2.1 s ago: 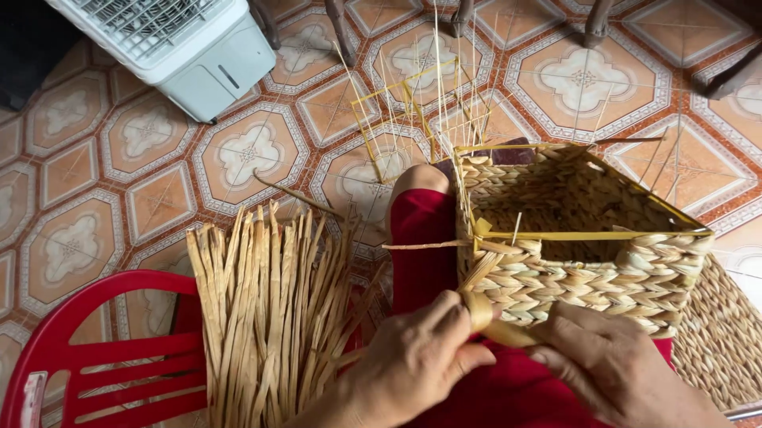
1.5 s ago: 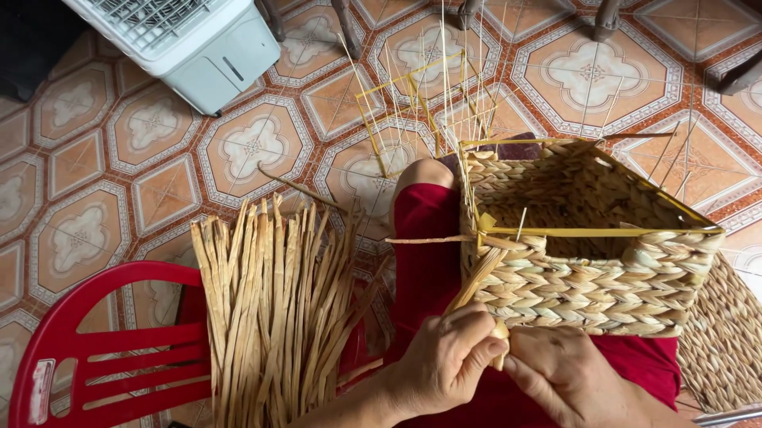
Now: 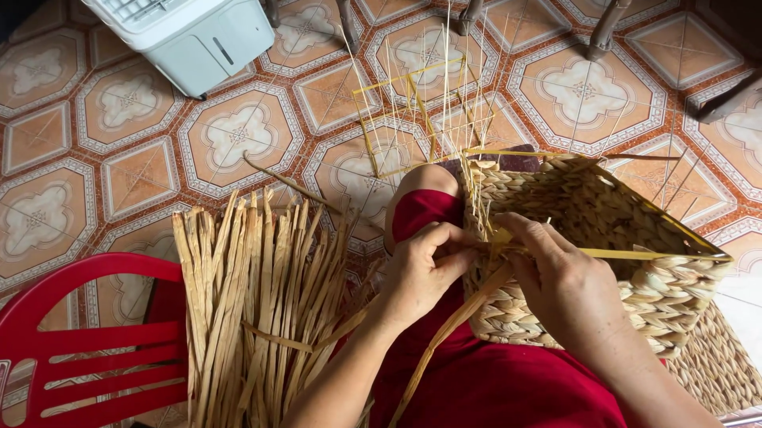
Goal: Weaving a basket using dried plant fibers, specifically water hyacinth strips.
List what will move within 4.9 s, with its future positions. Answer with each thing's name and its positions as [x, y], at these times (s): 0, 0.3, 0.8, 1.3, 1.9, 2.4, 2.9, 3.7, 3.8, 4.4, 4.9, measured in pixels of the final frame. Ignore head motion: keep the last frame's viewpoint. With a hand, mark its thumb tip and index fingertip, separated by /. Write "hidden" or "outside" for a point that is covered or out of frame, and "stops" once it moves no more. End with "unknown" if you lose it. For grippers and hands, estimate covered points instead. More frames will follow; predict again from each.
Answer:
woven water hyacinth basket: [589, 256] [591, 257] [593, 259] [590, 255] [629, 245] [521, 248] [523, 231] [519, 235] [522, 234] [532, 229] [533, 229]
long water hyacinth strip: [345, 327] [349, 326] [328, 335] [355, 321] [355, 321] [584, 304] [604, 283] [604, 283] [616, 288] [625, 226] [588, 217]
short water hyacinth strip: [441, 333] [441, 333] [441, 333] [460, 279] [466, 275] [530, 287] [547, 284] [696, 144] [619, 210] [510, 230] [534, 257]
left hand: [474, 256]/[476, 243] [479, 249]/[477, 237] [479, 264]/[474, 246] [483, 288]/[467, 261] [465, 243]/[483, 219] [409, 213]/[396, 197] [533, 235]/[549, 197] [635, 218]/[630, 215] [659, 245]/[651, 241] [614, 262]/[633, 225] [596, 177]/[619, 186]
right hand: [513, 257]/[504, 217] [509, 257]/[507, 210] [512, 268]/[502, 218] [504, 276]/[489, 228] [528, 253]/[529, 232] [653, 241]/[650, 227] [646, 227]/[635, 212] [649, 232]/[650, 224] [641, 234]/[643, 224] [655, 233]/[663, 214] [620, 235]/[630, 222]

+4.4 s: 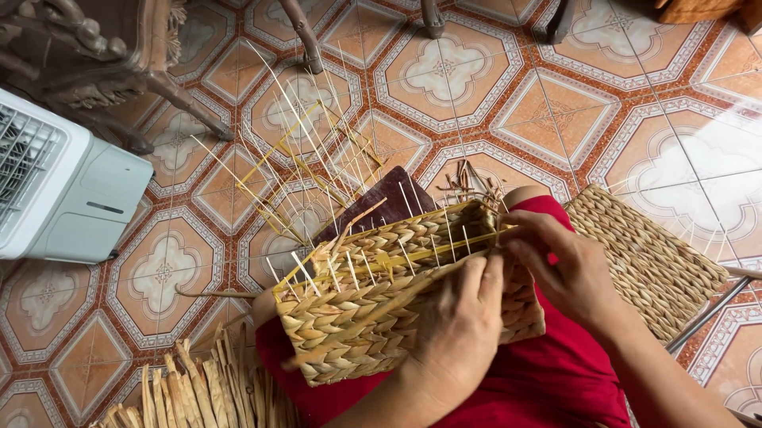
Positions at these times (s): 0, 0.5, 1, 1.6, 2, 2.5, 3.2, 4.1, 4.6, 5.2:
long water hyacinth strip: [464, 279] [411, 304] [467, 312] [364, 296] [443, 274] [411, 351] [411, 351] [365, 328] [441, 331] [316, 302]
short water hyacinth strip: [381, 311] [405, 341] [435, 378] [449, 336] [352, 323] [379, 213] [435, 264] hidden hidden [400, 337]
left hand: [491, 297]/[487, 255] [417, 239]/[452, 227] [498, 298]/[502, 284] [335, 284]/[351, 256] [451, 290]/[459, 242] [401, 244]/[421, 235] [433, 273]/[420, 248] [405, 258]/[424, 259] [447, 273]/[442, 265] [359, 301]/[369, 301]
right hand: [517, 245]/[515, 223] [490, 259]/[492, 243] [490, 250]/[483, 237] [482, 261]/[481, 246] [504, 260]/[501, 236] [472, 263]/[471, 246] [472, 268]/[465, 252] [457, 273]/[451, 257] [465, 257]/[465, 249] [451, 260]/[453, 248]

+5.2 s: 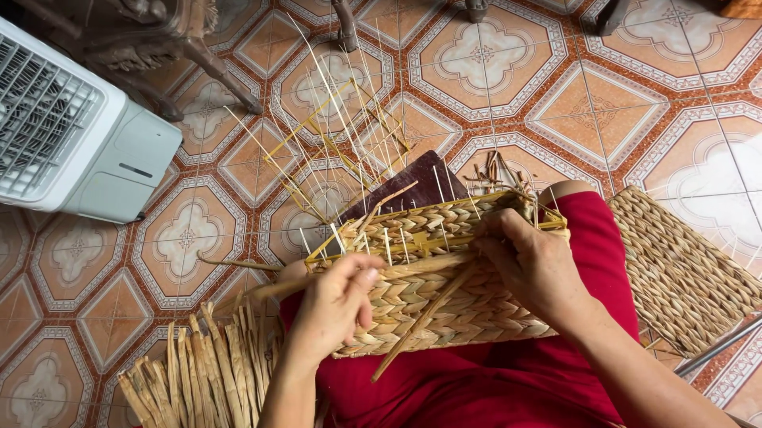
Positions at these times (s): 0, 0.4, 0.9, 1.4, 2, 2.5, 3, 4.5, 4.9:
woven water hyacinth basket: [438, 273] [436, 274] [438, 275] [443, 269] [438, 273] [443, 276] [446, 272] [466, 290] [465, 285]
long water hyacinth strip: [345, 276] [448, 276] [417, 323] [388, 368] [416, 278] [288, 194] [273, 252] [418, 270] [417, 267]
short water hyacinth strip: [423, 319] [338, 297] [417, 195] [378, 261] hidden hidden [431, 330] stops
left hand: [385, 280]/[393, 281] [434, 282]/[429, 276] [433, 254]/[439, 229] [429, 261]/[424, 255] [417, 295]/[419, 264] [421, 279]/[405, 256] [442, 250]/[435, 229] [457, 267]/[448, 257] [455, 265]/[448, 258]
right hand: [481, 246]/[485, 235] [502, 242]/[495, 226] [468, 253]/[469, 237] [465, 259]/[466, 255] [468, 252]/[458, 232] [447, 258]/[451, 242] [474, 276]/[452, 250] [467, 246]/[456, 243] [465, 245]/[457, 247]

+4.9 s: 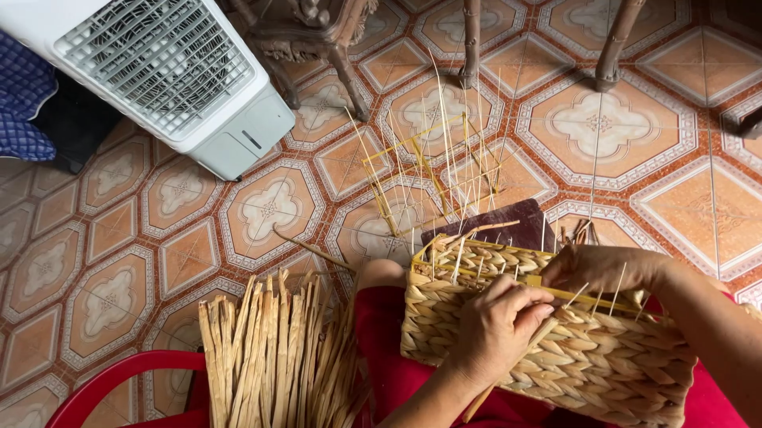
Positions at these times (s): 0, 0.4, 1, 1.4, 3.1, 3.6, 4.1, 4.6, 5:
woven water hyacinth basket: [548, 333] [546, 322] [542, 322] [543, 320] [558, 296] [570, 304] stops
long water hyacinth strip: [512, 297] [505, 296] [469, 294] [378, 325] [378, 325] [519, 313] [409, 337] [480, 346] [398, 356]
short water hyacinth strip: [506, 369] [506, 369] [506, 369] [506, 369] [506, 369] [538, 307] [567, 251] [500, 292] [523, 289]
left hand: [552, 309]/[546, 299] [523, 302]/[518, 292] [439, 298]/[448, 294] [421, 342]/[397, 258] unknown
right hand: [552, 294]/[540, 293] [543, 277]/[533, 272] [547, 287]/[534, 273] [560, 234]/[548, 227] [702, 296]/[712, 263] [567, 320]/[564, 289] [566, 289]/[569, 275] [551, 291]/[557, 281] [588, 303]/[573, 271]

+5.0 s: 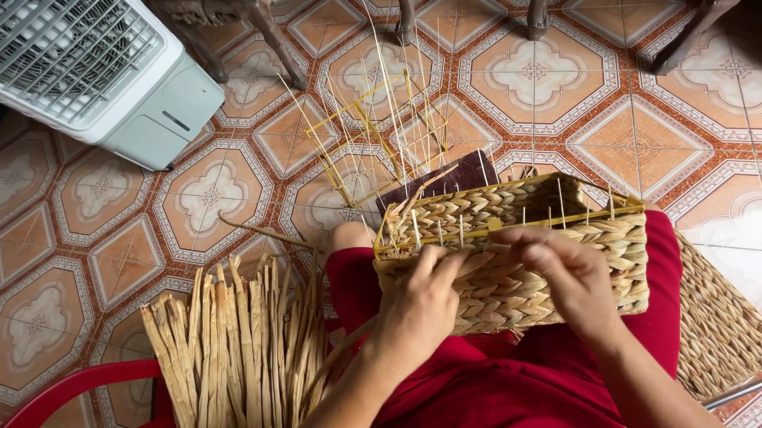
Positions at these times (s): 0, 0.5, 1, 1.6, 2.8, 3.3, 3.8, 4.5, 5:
woven water hyacinth basket: [512, 253] [518, 254] [518, 260] [513, 259] [516, 260] [523, 272] [485, 274] [525, 259] [527, 256]
long water hyacinth strip: [357, 335] [420, 259] [485, 209] [356, 306] [416, 327] stops
tapered water hyacinth strip: hidden hidden hidden hidden hidden hidden hidden [286, 309] [189, 369]
left hand: [451, 285]/[458, 254] [455, 282]/[441, 258] [478, 263]/[475, 260] [463, 302]/[446, 259] [426, 271]/[420, 267] [419, 279]/[411, 277] [292, 306]/[293, 302] [303, 319]/[299, 316] [106, 329]/[124, 324]
right hand: [529, 253]/[513, 225] [474, 263]/[473, 246] [496, 249]/[491, 234] [476, 253]/[479, 240] [452, 268]/[456, 259] [464, 261]/[459, 249] [472, 256]/[470, 253] [463, 260]/[463, 249] [459, 272]/[458, 261]

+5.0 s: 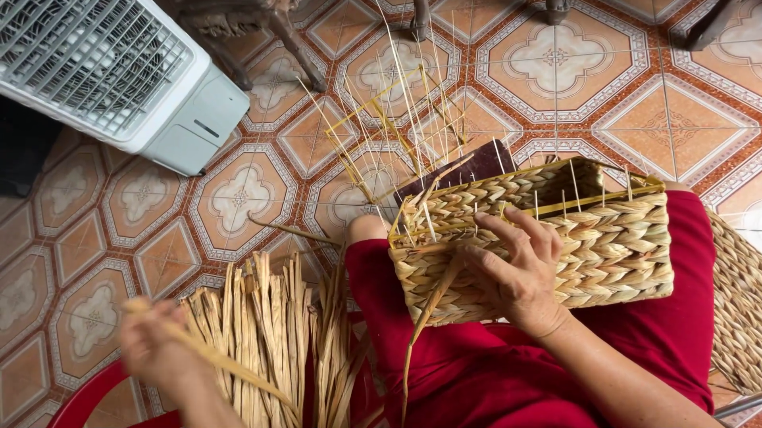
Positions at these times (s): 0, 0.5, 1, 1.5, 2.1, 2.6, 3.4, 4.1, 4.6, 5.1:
tapered water hyacinth strip: [214, 354] [172, 401] [360, 287] [355, 299] [392, 245] [392, 174] [350, 283] [338, 294] [317, 264] [302, 253]
left hand: [141, 316]/[156, 312] [224, 353]/[200, 323] [452, 253]/[451, 236] [446, 260]/[440, 238] [396, 254]/[387, 231] [380, 260]/[357, 234] [418, 262]/[407, 252] [422, 278]/[411, 257] [370, 265]/[352, 248] [417, 249]/[417, 243]
right hand: [464, 259]/[462, 248] [469, 264]/[462, 252] [475, 263]/[474, 255] [461, 250]/[460, 240] [446, 260]/[442, 236] [455, 240]/[455, 227] [448, 245]/[436, 237] [441, 265]/[431, 239] [422, 257]/[426, 241] [433, 244]/[435, 231]

